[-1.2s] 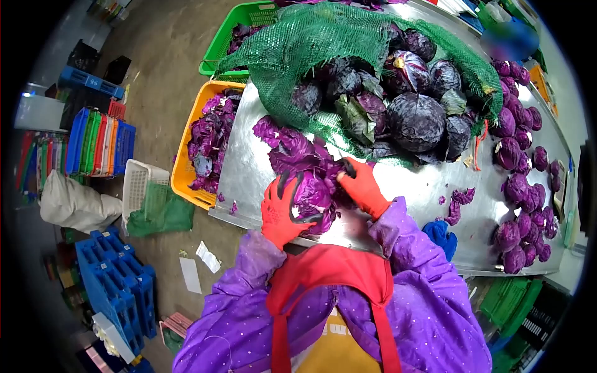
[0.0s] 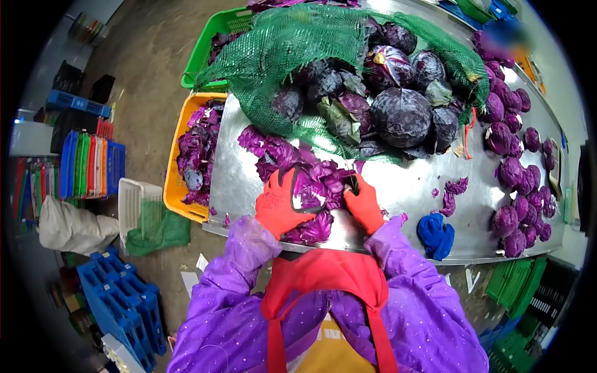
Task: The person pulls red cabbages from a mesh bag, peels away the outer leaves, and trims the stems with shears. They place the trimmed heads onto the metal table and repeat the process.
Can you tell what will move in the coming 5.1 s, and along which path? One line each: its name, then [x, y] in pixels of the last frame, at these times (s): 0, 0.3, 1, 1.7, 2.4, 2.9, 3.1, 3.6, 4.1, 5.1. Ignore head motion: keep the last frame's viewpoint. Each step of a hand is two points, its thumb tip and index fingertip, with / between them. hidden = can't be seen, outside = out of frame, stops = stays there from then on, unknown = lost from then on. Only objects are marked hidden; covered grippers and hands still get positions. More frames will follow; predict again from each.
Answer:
partly peeled red cabbage: [305, 189] [307, 189] [305, 187] [275, 198] [285, 190] [288, 190] [285, 194] [291, 199] [291, 202] [268, 195]
dark trimming knife: [354, 177] [329, 186] [351, 178] [341, 168] [293, 164] [324, 137] [303, 162] [324, 149] [303, 163] [286, 189]
left hand: [311, 215]/[292, 168] [313, 210]/[294, 163] [313, 212]/[292, 167] [283, 224]/[258, 181] [293, 211]/[274, 165] [287, 216]/[277, 167] [286, 221]/[276, 170] [288, 227]/[278, 176] [294, 224]/[278, 180] unknown
right hand: [340, 189]/[342, 179] [322, 198]/[328, 177] [336, 188]/[340, 173] [333, 185]/[335, 164] [290, 170]/[297, 169] [311, 153]/[310, 158] [302, 194]/[297, 168] [317, 170]/[316, 165] [304, 181]/[306, 172] [293, 197]/[279, 181]

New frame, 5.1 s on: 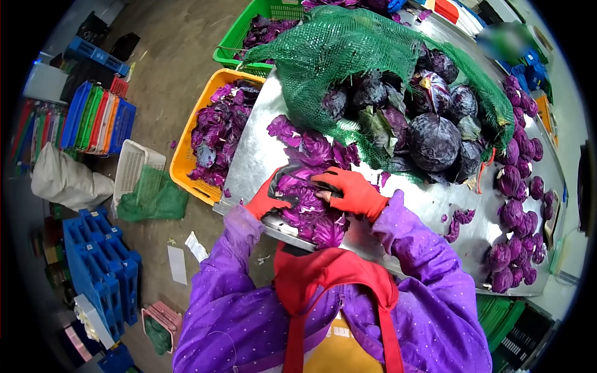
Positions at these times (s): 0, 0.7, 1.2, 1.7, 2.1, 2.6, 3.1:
partly peeled red cabbage: [299, 189] [302, 188] [309, 193] [309, 192] [309, 195] [313, 190] [321, 187]
dark trimming knife: [319, 186] [302, 172] [306, 184] [309, 196] [298, 175] [343, 189] [345, 192]
right hand: [324, 196]/[314, 178] [323, 184]/[313, 170] [329, 166]/[314, 142] [338, 206]/[320, 189] [330, 182]/[321, 165] [329, 211]/[341, 189] [335, 213]/[344, 192]

